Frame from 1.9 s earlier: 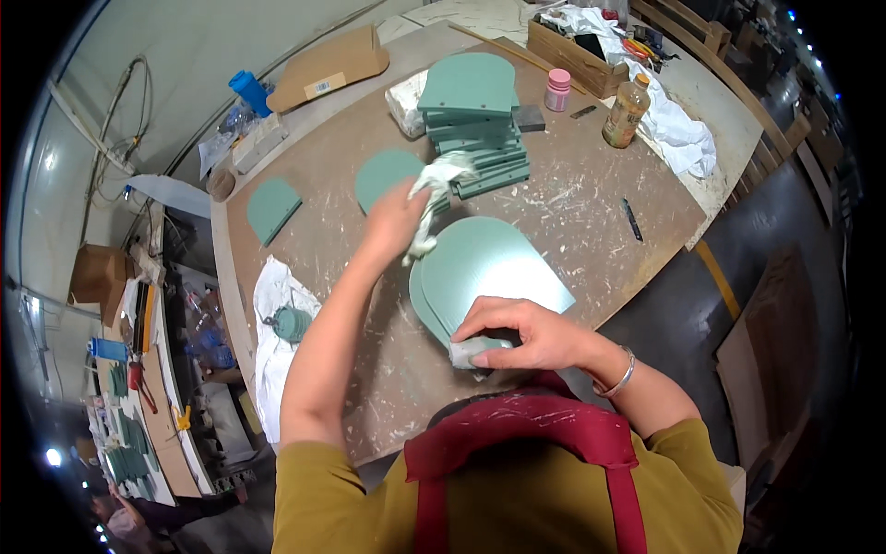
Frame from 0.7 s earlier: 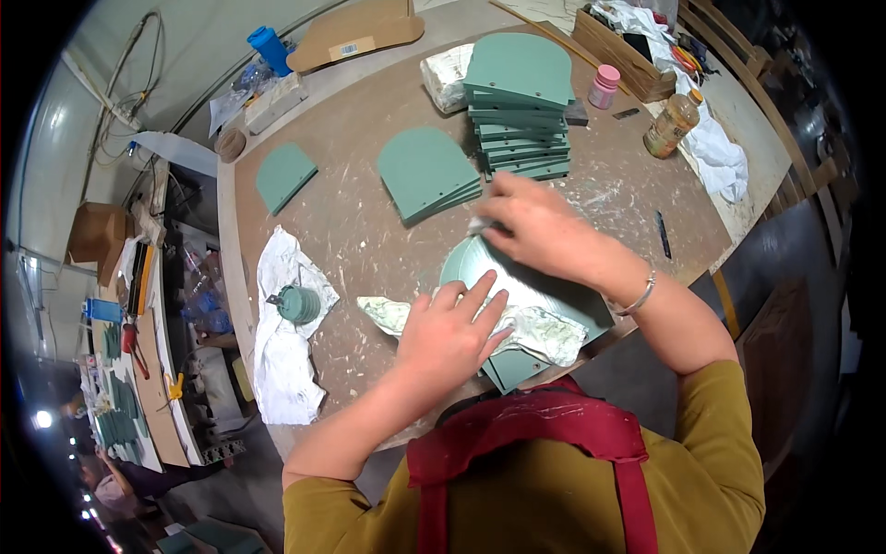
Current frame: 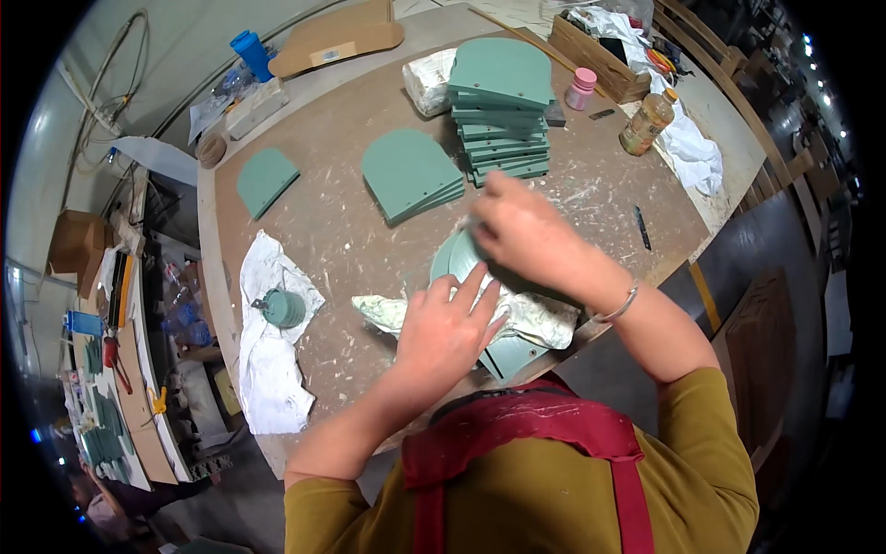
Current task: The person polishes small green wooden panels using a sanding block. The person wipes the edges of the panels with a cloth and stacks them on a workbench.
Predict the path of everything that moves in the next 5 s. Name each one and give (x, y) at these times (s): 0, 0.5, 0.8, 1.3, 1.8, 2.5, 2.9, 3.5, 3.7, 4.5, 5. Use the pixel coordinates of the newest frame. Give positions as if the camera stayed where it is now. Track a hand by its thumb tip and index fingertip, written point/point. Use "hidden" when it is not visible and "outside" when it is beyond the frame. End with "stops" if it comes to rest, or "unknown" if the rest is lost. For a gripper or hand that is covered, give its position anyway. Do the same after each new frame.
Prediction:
small sanding block: (472, 226) (516, 204) (489, 210) (569, 211) (448, 237) (504, 191) (532, 193) (530, 184) (548, 326) (537, 205) (567, 169)
green-stained wiping cloth: (501, 316) (505, 314) (508, 313) (503, 316) (499, 317) (504, 314) (505, 314) (495, 309) (435, 234) (473, 252) (377, 334)
left hand: (491, 321)/(489, 288) (496, 316)/(495, 285) (496, 316)/(495, 286) (492, 320)/(492, 288) (489, 320)/(491, 287) (494, 315)/(496, 286) (495, 317)/(493, 285) (482, 311)/(487, 282) (430, 238)/(427, 209) (459, 284)/(450, 246) (389, 356)/(371, 331)
right hand: (481, 229)/(486, 218) (521, 210)/(522, 196) (494, 216)/(505, 210) (571, 220)/(569, 201) (458, 244)/(465, 235) (510, 198)/(512, 192) (535, 198)/(534, 188) (536, 195)/(524, 183) (558, 329)/(535, 306) (557, 195)/(532, 190) (589, 160)/(564, 155)

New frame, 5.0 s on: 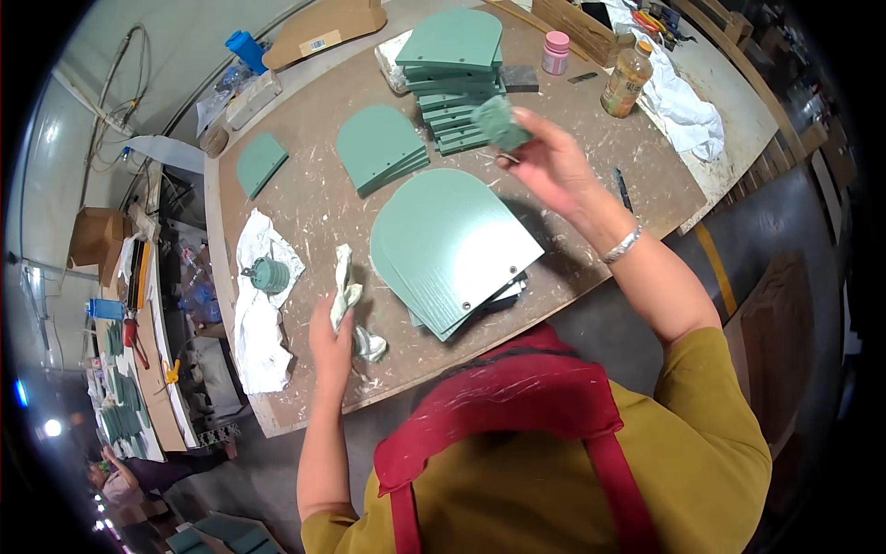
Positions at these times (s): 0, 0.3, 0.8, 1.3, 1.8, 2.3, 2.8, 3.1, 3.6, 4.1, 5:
small sanding block: (500, 125) (538, 160) (553, 164) (546, 165) (370, 220) (374, 227) (494, 135) (471, 172) (491, 201) (493, 206) (532, 290)
green-stained wiping cloth: (349, 298) (362, 315) (353, 321) stops
green arched wooden panel: (455, 247) (455, 247) (433, 210) (439, 247) (448, 253) (449, 249) (449, 242) (453, 243) stops
left hand: (355, 317)/(341, 295) (364, 267)/(345, 243) (373, 175)/(371, 169) (466, 330)/(487, 299) (507, 299)/(495, 238) (509, 300)/(496, 239) (479, 271)/(472, 221) (447, 232)/(416, 184) (441, 234)/(411, 186) (439, 238)/(410, 186) (469, 240)/(476, 192)
right hand: (519, 112)/(499, 112) (554, 149)/(538, 151) (571, 153)/(554, 154) (568, 156)/(549, 155) (375, 226)/(371, 210) (387, 229)/(378, 216) (499, 141)/(492, 127) (484, 183)/(464, 161) (508, 208)/(484, 191) (509, 216)/(483, 192) (545, 307)/(537, 277)

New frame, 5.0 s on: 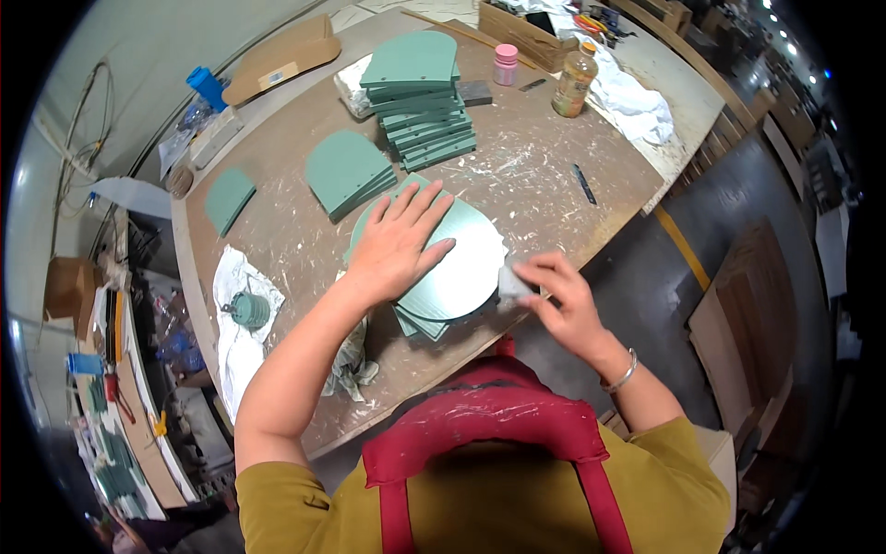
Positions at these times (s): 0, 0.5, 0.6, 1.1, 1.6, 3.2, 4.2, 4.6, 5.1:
small sanding block: (514, 283) (493, 311) (474, 339) (500, 321) (530, 239) (481, 287) (524, 269) (537, 224) (444, 187)
green arched wooden panel: (436, 252) (442, 247) (441, 250) (421, 223) (414, 256) (426, 253) (399, 256) (352, 233) (326, 243)
left hand: (446, 246)/(447, 200) (447, 236)/(438, 189) (446, 236)/(439, 185) (409, 170)/(385, 175) (379, 237)/(360, 212) (429, 258)/(430, 206) (343, 262)/(345, 268) (307, 251)/(332, 246) (304, 263)/(324, 266)
right hand: (529, 297)/(517, 269) (496, 330)/(500, 299) (479, 358)/(480, 326) (508, 334)/(505, 306) (539, 252)/(534, 228) (489, 307)/(486, 278) (530, 285)/(527, 260) (543, 240)/(540, 212) (458, 221)/(447, 176)

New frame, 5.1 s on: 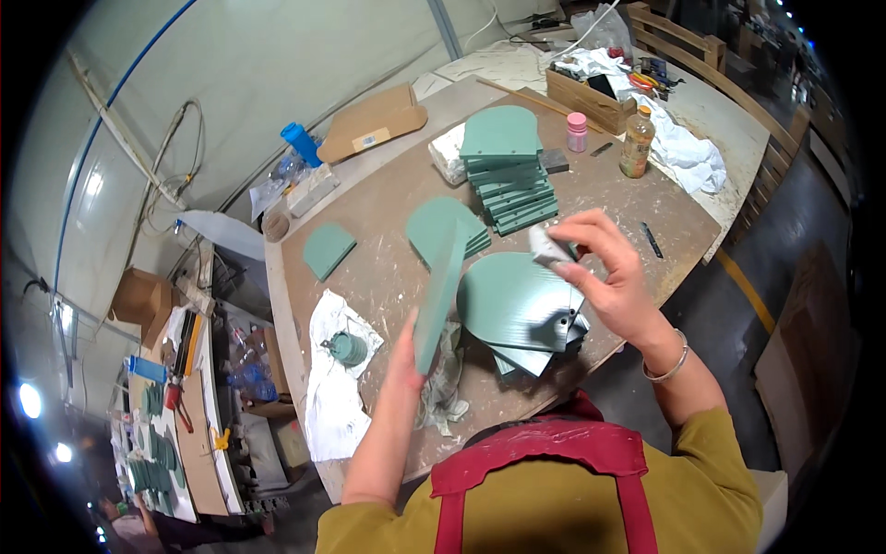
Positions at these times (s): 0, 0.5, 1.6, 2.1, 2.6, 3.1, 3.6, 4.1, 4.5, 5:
small sanding block: (550, 247) (614, 277) (569, 236) (489, 367) (472, 352) (468, 342) (471, 344) (467, 348) (447, 268) (456, 266)
green arched wooden panel: (440, 291) (444, 227) stops
left hand: (416, 307)/(433, 312) (419, 249)/(425, 254) (587, 321)/(559, 275) (590, 318)/(566, 281) (587, 325)/(566, 284) (583, 322)/(560, 280) (589, 326)/(567, 286) (591, 324)/(568, 288) (586, 316)/(566, 277) (577, 306)/(551, 273)
right hand: (559, 272)/(552, 238) (621, 291)/(617, 268) (581, 230)/(565, 223) (498, 353)/(486, 364) (493, 336)/(483, 346) (492, 327)/(479, 336) (494, 330)/(483, 340) (492, 335)/(483, 340) (457, 261)/(445, 265) (467, 272)/(455, 272)

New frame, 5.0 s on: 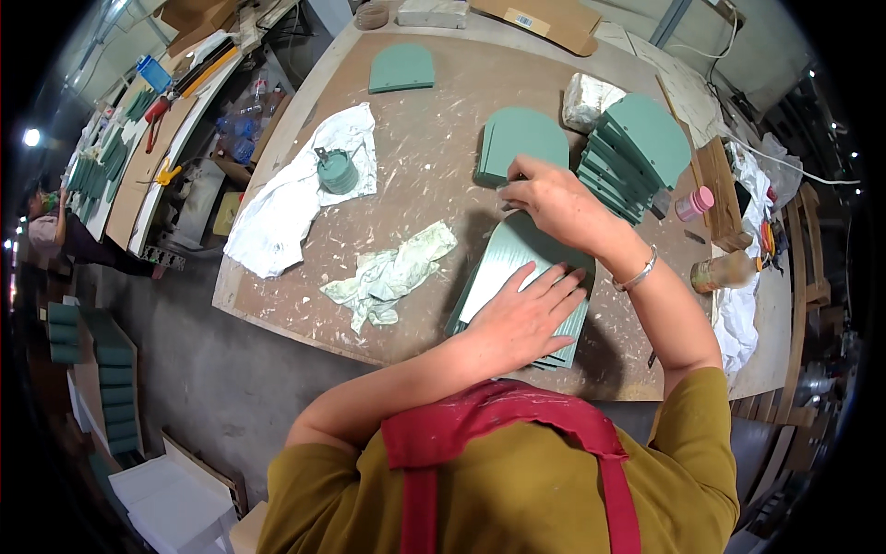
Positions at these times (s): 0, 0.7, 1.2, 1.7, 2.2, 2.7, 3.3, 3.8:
small sanding block: (508, 197) (508, 199) (496, 223) (507, 209) (566, 212) (604, 258) (585, 233) (597, 264)
left hand: (568, 339)/(578, 290) (566, 340)/(577, 290) (562, 342)/(574, 293) (551, 325)/(563, 274) (558, 323)/(565, 277) (559, 322)/(572, 274) (540, 313)/(562, 280) (541, 303)/(561, 272)
right hand: (512, 211)/(501, 200) (520, 207)/(510, 197) (513, 225)/(508, 220) (509, 217)/(509, 204) (566, 214)/(571, 207) (603, 259)/(608, 257) (593, 246)/(588, 218) (598, 283)/(604, 250)

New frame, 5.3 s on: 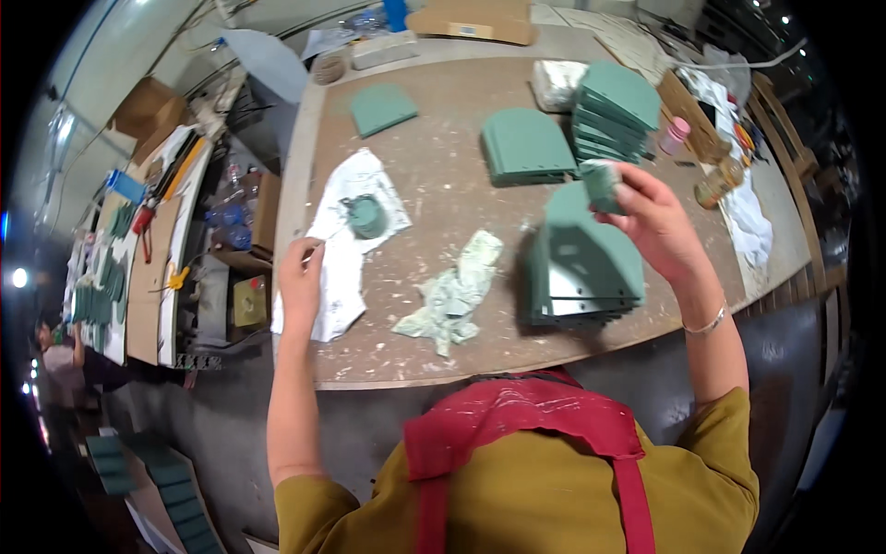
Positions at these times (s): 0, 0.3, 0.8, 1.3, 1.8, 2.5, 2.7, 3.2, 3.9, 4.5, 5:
small sanding block: (601, 187) (418, 203) (391, 190) (372, 195) (388, 195) (387, 205) (385, 201) (480, 143) (536, 263) (535, 290) (531, 287)
left hand: (320, 249)/(319, 246) (337, 203)/(331, 198) (342, 185)/(344, 188) (342, 179)/(342, 182) (340, 192)/(338, 193) (353, 197)/(349, 195) (344, 197)/(340, 197) (347, 196)/(338, 178) (638, 312)/(627, 254) stops
right hand: (619, 187)/(594, 167) (423, 193)/(412, 200) (403, 200)/(383, 183) (385, 197)/(368, 192) (384, 191)/(385, 193) (378, 195)/(381, 206) (378, 190)/(376, 204) (490, 125)/(478, 139) (549, 261)/(525, 250) (548, 286)/(526, 287) (547, 280)/(535, 281)

